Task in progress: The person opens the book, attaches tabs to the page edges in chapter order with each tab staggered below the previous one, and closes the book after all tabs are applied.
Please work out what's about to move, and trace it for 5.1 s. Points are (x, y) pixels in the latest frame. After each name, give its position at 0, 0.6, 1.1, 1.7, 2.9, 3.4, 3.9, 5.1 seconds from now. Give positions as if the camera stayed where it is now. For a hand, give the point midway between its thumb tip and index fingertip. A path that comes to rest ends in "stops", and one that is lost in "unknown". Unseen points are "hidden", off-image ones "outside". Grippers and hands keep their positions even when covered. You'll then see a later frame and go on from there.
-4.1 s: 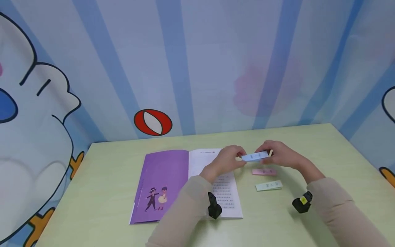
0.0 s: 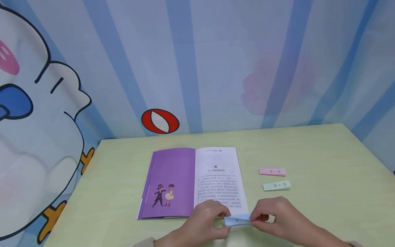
blue sticky tab pad: (238, 221) (238, 223) (240, 227) (237, 236) stops
blue tab with handwriting: (239, 219) (238, 220) (242, 218) (247, 193) (245, 162) (244, 160) stops
left hand: (226, 215) (226, 216) (226, 220) (223, 230) (224, 165) unknown
right hand: (245, 217) (246, 219) (250, 212) (252, 188) (249, 157) (247, 154) stops

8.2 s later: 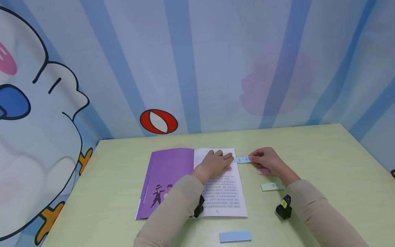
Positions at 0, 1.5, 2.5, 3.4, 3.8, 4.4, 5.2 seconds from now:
right hand: (245, 154) (245, 154) (245, 152) (246, 156) (246, 165) (246, 178) (241, 189)

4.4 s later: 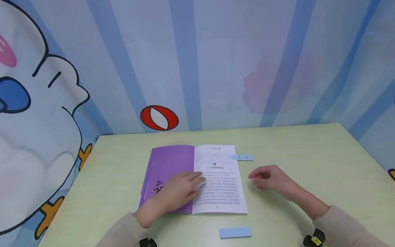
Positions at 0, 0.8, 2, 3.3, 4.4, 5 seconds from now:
blue tab with handwriting: (243, 158) (243, 158) (243, 158) (243, 158) (238, 140) (219, 130)
left hand: (202, 181) (207, 193) (204, 195) (203, 194) (203, 193) (209, 177)
right hand: (246, 175) (241, 186) (238, 187) (238, 184) (228, 166) (215, 159)

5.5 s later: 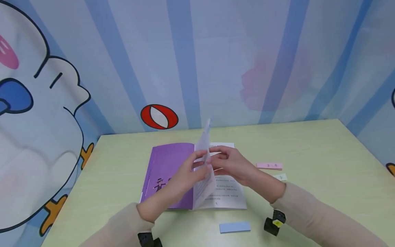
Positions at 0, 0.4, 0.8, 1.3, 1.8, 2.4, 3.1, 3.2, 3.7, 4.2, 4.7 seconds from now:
blue tab with handwriting: (209, 123) (205, 121) (194, 121) (179, 121) (160, 127) (149, 148) (148, 158) stops
left hand: (208, 155) (207, 154) (199, 155) (180, 158) (164, 163) (153, 174) (153, 173) (161, 171) (193, 174) (194, 162) (196, 152)
right hand: (207, 154) (203, 153) (196, 154) (186, 172) (185, 189) (188, 195) unknown

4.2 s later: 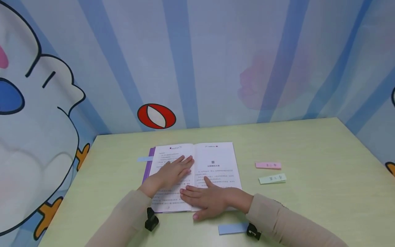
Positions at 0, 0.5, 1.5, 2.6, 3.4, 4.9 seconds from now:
left hand: (193, 162) (194, 152) (194, 152) (205, 159) (219, 166) (245, 163)

